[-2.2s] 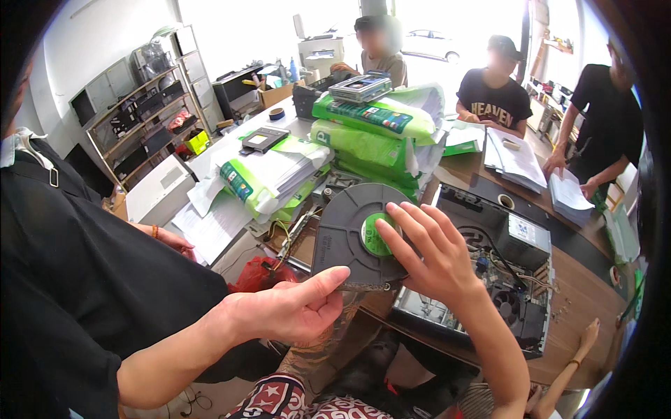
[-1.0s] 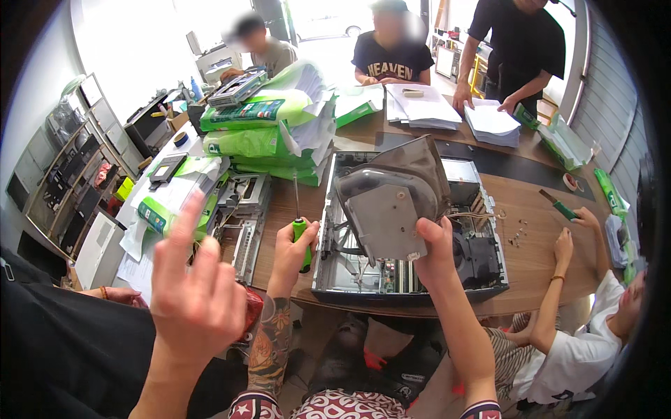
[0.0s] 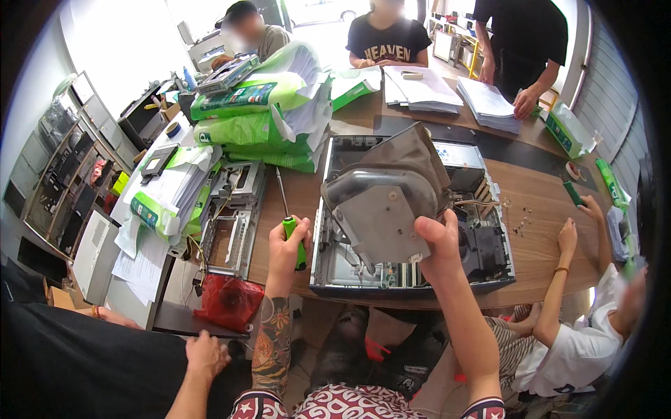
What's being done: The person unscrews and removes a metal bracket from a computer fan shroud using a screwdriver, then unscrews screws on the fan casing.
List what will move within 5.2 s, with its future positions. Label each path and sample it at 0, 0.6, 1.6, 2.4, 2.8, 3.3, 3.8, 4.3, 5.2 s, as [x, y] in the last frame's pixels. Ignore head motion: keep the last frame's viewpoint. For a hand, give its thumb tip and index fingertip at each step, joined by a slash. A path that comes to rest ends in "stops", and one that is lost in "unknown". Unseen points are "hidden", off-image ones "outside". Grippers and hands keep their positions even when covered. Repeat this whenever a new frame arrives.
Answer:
gray blower fan with metal bracket: [388, 196] [384, 199] [343, 232] [338, 235] [341, 232] [433, 213] [539, 306] [530, 338] [434, 338]
green-handled screwdriver: [290, 222] [291, 229] [280, 219] [288, 222] [281, 220] [276, 301] [361, 298] [343, 283] [333, 283]
open desktop computer case: [412, 216] [412, 216] [412, 216] [412, 216] [412, 216] [412, 216] [413, 223] [405, 219] [413, 195]
left hand: [306, 220]/[302, 235] [305, 226]/[303, 239] [295, 229]/[280, 206] [301, 231]/[284, 208] [290, 228]/[277, 208] [292, 307]/[283, 294] [389, 313]/[387, 290] [359, 280]/[361, 266] [352, 279]/[352, 265]
right hand: [416, 222]/[407, 197] [411, 225]/[408, 198] [375, 269]/[371, 218] [371, 273]/[367, 221] [364, 269]/[370, 217] [406, 271]/[475, 227] [531, 351]/[538, 314] [521, 336]/[525, 322] [460, 362]/[470, 323]

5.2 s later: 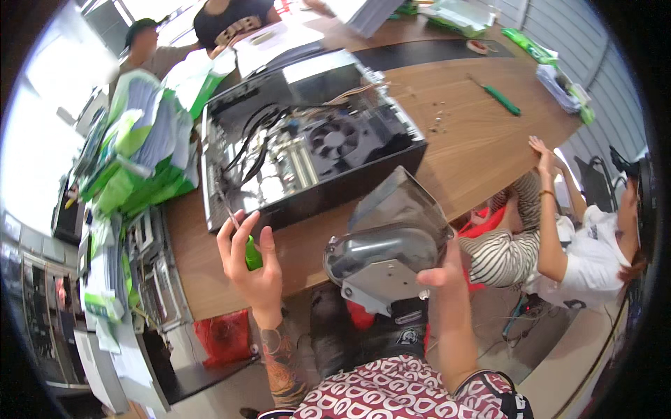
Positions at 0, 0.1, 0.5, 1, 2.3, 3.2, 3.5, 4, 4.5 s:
gray blower fan with metal bracket: [388, 243] [355, 245] [301, 251] [284, 243] [293, 196] [304, 195] [304, 197] [299, 189] [289, 197]
green-handled screwdriver: [247, 243] [219, 281] [230, 345] [275, 332] [375, 240] [375, 243] [373, 249] [369, 251] [356, 265]
left hand: [264, 230]/[253, 215] [231, 274]/[222, 260] [235, 344]/[228, 330] [283, 338]/[261, 327] [287, 225]/[247, 197] [316, 226]/[267, 193] [315, 227]/[266, 193] [309, 226]/[254, 188] [303, 227]/[252, 195]
right hand: [432, 251]/[421, 209] [378, 282]/[372, 225] [322, 277]/[305, 229] [311, 258]/[290, 202] [381, 263]/[373, 254] [378, 261]/[373, 255] [376, 265]/[370, 261] [380, 254]/[366, 258] [362, 271]/[347, 274]

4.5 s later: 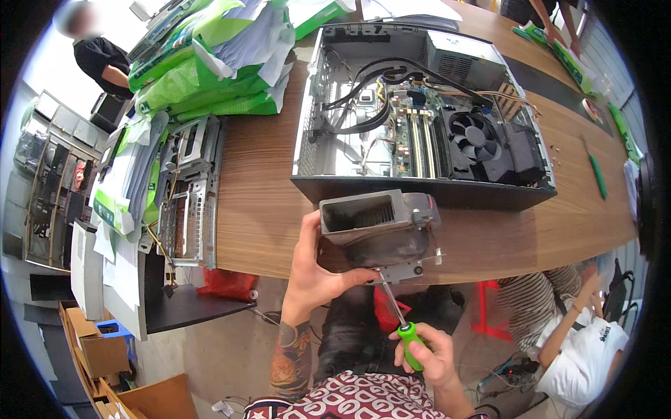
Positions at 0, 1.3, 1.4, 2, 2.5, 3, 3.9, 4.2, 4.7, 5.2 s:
green-handled screwdriver: [407, 331] [400, 333] [391, 339] [339, 313] [297, 329] [347, 314] [361, 322] [360, 334] [356, 338] [364, 344]
left hand: [379, 276]/[337, 210] [373, 271]/[325, 215] [325, 284]/[290, 247] [297, 289]/[313, 301] [210, 297]/[214, 299] [278, 315]/[282, 310] [340, 326]/[343, 316] [336, 336]/[345, 329] [332, 343]/[341, 335] [339, 348]/[349, 342]
right hand: [411, 341]/[393, 333] [401, 349]/[393, 338] [393, 353]/[385, 344] [341, 321]/[342, 321] [297, 339]/[308, 335] [348, 321]/[352, 315] [363, 334]/[367, 318] [362, 344]/[365, 331] [358, 350]/[363, 336] [365, 354]/[370, 339]

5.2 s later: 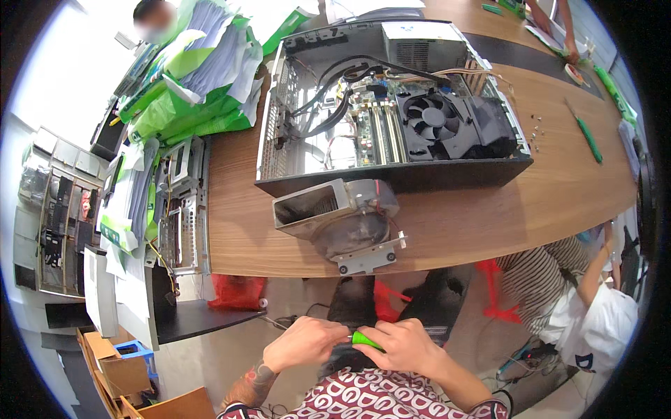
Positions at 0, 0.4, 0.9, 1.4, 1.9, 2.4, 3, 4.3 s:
green-handled screwdriver: [358, 338] [370, 332] [373, 330] [420, 312] [422, 315] [433, 311] [435, 311] [446, 305]
left hand: [334, 344]/[343, 337] [327, 332]/[323, 326] [325, 331]/[332, 328] [324, 272]/[279, 231] [358, 264]/[308, 217] [359, 270]/[311, 225] [359, 275]/[310, 232] [359, 273]/[310, 231]
right hand: [358, 348]/[362, 333] [372, 342]/[379, 326] [374, 342]/[380, 326] [416, 327]/[419, 317] [420, 326]/[412, 318] [427, 323]/[424, 314] [434, 320]/[425, 310] [440, 318]/[448, 295]

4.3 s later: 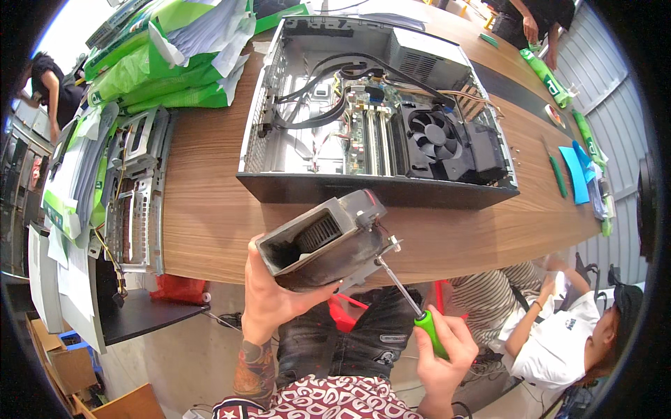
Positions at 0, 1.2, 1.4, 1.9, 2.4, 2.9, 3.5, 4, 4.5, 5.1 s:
gray blower fan with metal bracket: [325, 242] [319, 242] [321, 242] [317, 243] [313, 212] [312, 189] [297, 190] [290, 183] [305, 189] [313, 190]
green-handled screwdriver: [424, 319] [419, 317] [419, 317] [417, 322] [408, 296] [406, 269] [413, 235] [409, 226] [420, 223] [415, 229]
left hand: [335, 284]/[284, 236] [331, 281]/[285, 233] [332, 281]/[285, 234] [333, 280]/[283, 235] [332, 251]/[276, 201] [332, 226]/[269, 179] [320, 225]/[257, 178] [323, 217]/[248, 177] [328, 218]/[269, 186] [330, 221]/[276, 195]
right hand: [416, 332]/[426, 309] [413, 324]/[428, 310] [421, 330]/[421, 313] [416, 333]/[423, 310] [405, 309]/[420, 287] [401, 281]/[415, 262] [420, 246]/[413, 243] [411, 238]/[417, 220] [428, 232]/[422, 228] [422, 241]/[427, 232]

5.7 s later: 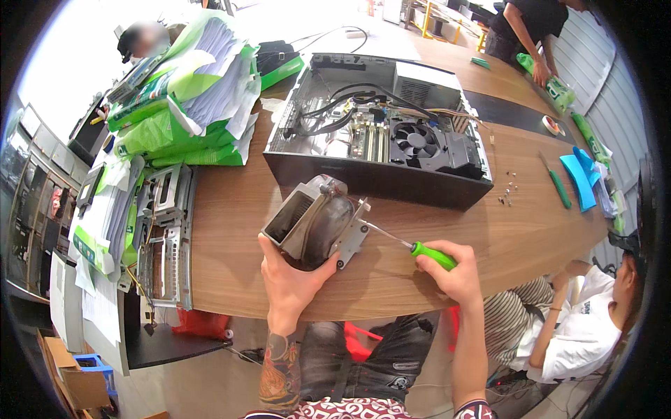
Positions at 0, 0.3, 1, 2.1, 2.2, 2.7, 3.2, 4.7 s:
right hand: [419, 261]/[422, 250] [419, 263]/[423, 248] [435, 252]/[426, 255] [426, 260]/[435, 248] [429, 261]/[436, 252] [427, 262]/[430, 257] [415, 266]/[425, 252] [426, 272]/[428, 255]

